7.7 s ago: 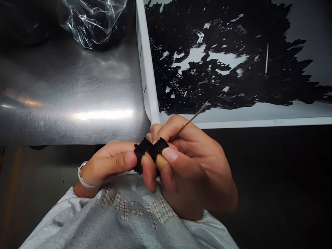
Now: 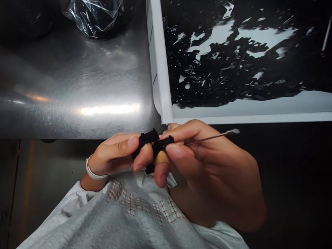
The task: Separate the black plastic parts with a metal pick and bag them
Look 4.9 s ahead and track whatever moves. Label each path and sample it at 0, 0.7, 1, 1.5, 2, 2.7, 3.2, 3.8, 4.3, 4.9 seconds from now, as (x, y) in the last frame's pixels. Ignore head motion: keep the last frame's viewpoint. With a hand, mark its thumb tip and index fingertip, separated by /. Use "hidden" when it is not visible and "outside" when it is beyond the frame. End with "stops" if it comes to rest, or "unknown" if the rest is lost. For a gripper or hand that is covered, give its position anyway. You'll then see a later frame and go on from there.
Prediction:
thin metal pick: (206, 139) hidden (292, 84) outside (329, 139) outside (268, 68) (215, 135) (161, 143) (136, 154)
bunch of black plastic parts: hidden hidden hidden hidden hidden (216, 15) (224, 38) (154, 105) (140, 112) (131, 116)

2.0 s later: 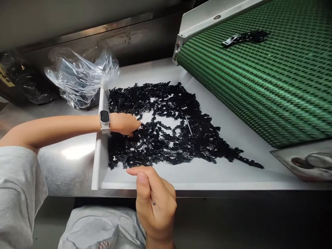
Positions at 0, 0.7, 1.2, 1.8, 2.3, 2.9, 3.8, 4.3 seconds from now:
thin metal pick: (154, 201) (153, 200) (127, 160) (98, 197) (84, 200) (73, 210) (74, 213) (74, 214)
bunch of black plastic parts: hidden (134, 117) (108, 146) (83, 172) (80, 174) (76, 176) (72, 179) (71, 179)
left hand: (131, 136)/(134, 129) (132, 122)/(135, 116) (111, 151)/(116, 137) (71, 166)/(84, 166) (76, 177)/(84, 165) (66, 182)/(73, 164) (63, 182)/(83, 181) (64, 178)/(75, 186)
right hand: (137, 171)/(125, 176) (140, 168)/(127, 172) (109, 156)/(110, 153) (79, 184)/(80, 186) (69, 187)/(67, 196) (70, 191)/(66, 188) (69, 197)/(69, 182) (65, 196)/(71, 181)

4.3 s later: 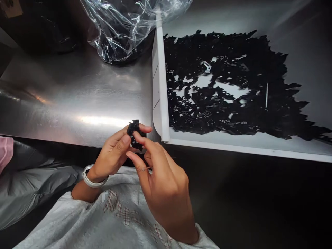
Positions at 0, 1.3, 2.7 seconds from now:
thin metal pick: (147, 168) (152, 145) hidden
bunch of black plastic parts: (136, 135) (140, 142) (140, 134)
left hand: (130, 132)/(147, 141) (134, 139)/(131, 160) (126, 127)/(124, 151)
right hand: (130, 150)/(131, 137) (148, 144)/(147, 157) (187, 160)/(153, 148)

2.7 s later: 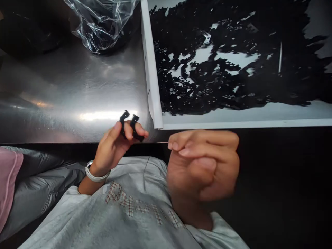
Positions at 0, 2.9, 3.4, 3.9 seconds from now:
bunch of black plastic parts: (131, 125) (135, 140) stops
left hand: (113, 120)/(117, 145) (121, 135)/(119, 164) (122, 133)/(123, 163) (123, 133)/(125, 162)

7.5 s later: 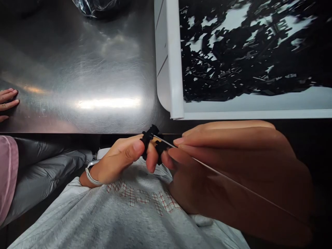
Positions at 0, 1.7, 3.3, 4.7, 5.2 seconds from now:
thin metal pick: (213, 169) (208, 156) hidden (201, 141) (207, 141)
bunch of black plastic parts: (154, 141) (147, 135) (150, 147) (159, 149) (162, 146)
left hand: (138, 134)/(147, 173) (129, 132)/(143, 165) (137, 133)/(125, 165) (131, 140)/(149, 168) (161, 179)/(142, 136)
right hand: (161, 142)/(163, 141) (153, 129)/(155, 143) unknown

